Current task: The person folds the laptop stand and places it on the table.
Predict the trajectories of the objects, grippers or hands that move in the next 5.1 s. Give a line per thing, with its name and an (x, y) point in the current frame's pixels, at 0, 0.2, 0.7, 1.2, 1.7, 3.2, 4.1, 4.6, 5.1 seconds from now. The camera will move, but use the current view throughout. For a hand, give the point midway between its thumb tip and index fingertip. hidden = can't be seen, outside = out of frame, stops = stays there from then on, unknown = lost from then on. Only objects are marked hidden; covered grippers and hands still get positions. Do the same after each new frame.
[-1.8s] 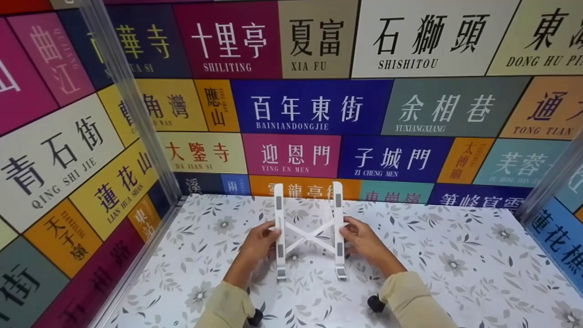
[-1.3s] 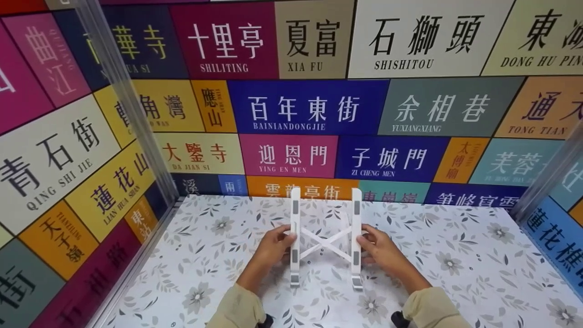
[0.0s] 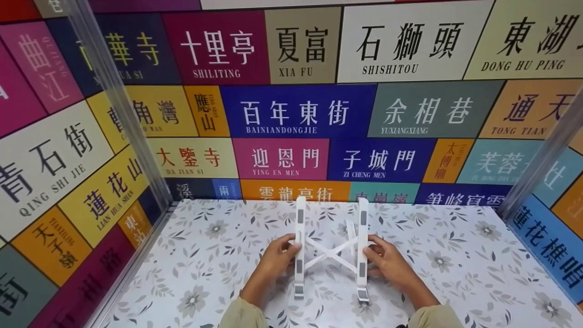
white folding laptop stand: (331, 251) (330, 252) (330, 252) (330, 251) (330, 249) (321, 246) stops
left hand: (307, 237) (308, 237) (308, 238) (310, 238) (314, 236) (322, 235) (319, 236) (318, 236) (322, 260)
right hand: (365, 239) (365, 239) (365, 239) (364, 239) (361, 239) (332, 239) (325, 239) (324, 239) (333, 207)

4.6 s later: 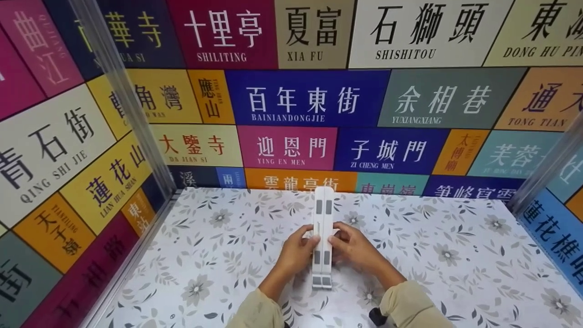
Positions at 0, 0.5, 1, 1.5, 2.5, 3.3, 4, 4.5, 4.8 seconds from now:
left hand: (324, 228) (328, 251) (330, 252) (331, 250) (331, 253) (328, 255) (319, 265) (317, 273) (317, 273)
right hand: (331, 230) (341, 198) (328, 186) (328, 187) (345, 192) (352, 196) (364, 211) (354, 228) (353, 229)

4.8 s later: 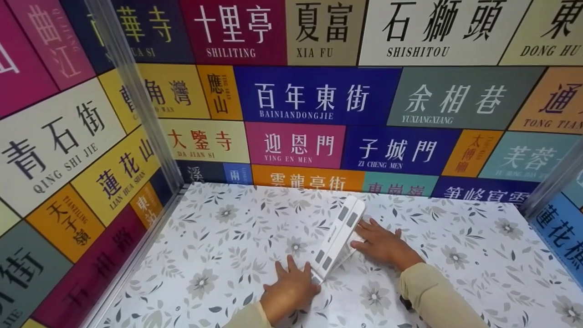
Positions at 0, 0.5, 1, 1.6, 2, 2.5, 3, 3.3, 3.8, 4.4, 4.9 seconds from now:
white folding laptop stand: (339, 238) (338, 238) (338, 238) (336, 239) (336, 240) (336, 246) (337, 248) (337, 247) (341, 250) stops
left hand: (321, 272) (318, 269) (314, 261) (307, 247) (305, 241) (308, 236) (311, 231) (311, 230) (325, 235) (335, 231) (336, 235)
right hand: (359, 229) (360, 230) (366, 236) (372, 247) (376, 258) (372, 275) (369, 276) (371, 277) (371, 262) (373, 266) (376, 276)

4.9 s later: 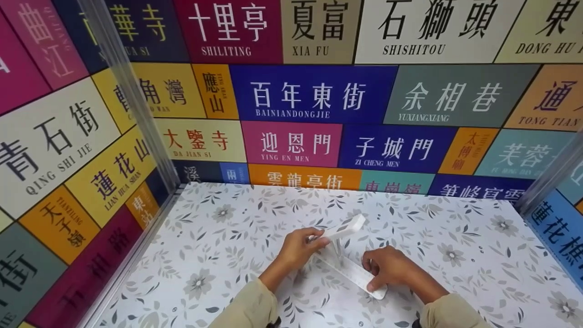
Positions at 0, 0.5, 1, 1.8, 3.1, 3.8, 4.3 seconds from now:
white folding laptop stand: (342, 250) (344, 253) (343, 257) (341, 260) stops
left hand: (333, 234) (338, 232) (342, 233) (344, 232) (330, 250) (341, 255) (337, 254)
right hand: (374, 274) (372, 284) (366, 295) (352, 301) (353, 261) (348, 257) (349, 251)

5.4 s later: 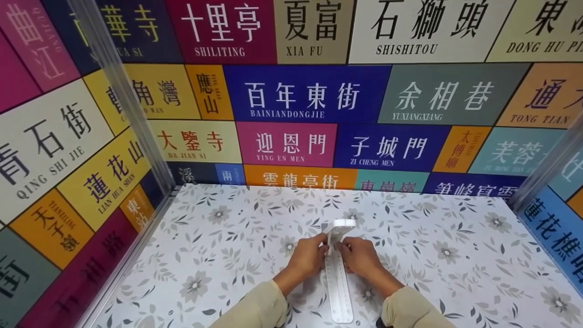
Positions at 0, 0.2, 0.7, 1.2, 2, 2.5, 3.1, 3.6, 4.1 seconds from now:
white folding laptop stand: (337, 258) (337, 258) (336, 258) (336, 257) (338, 265) (336, 269) (335, 268) (337, 267) (340, 243)
left hand: (333, 241) (334, 241) (332, 238) (328, 226) (336, 250) (332, 261) (346, 289) (343, 294) (347, 269)
right hand: (344, 244) (344, 246) (343, 249) (356, 227) (346, 244) (345, 252) (343, 278) (343, 293) (347, 268)

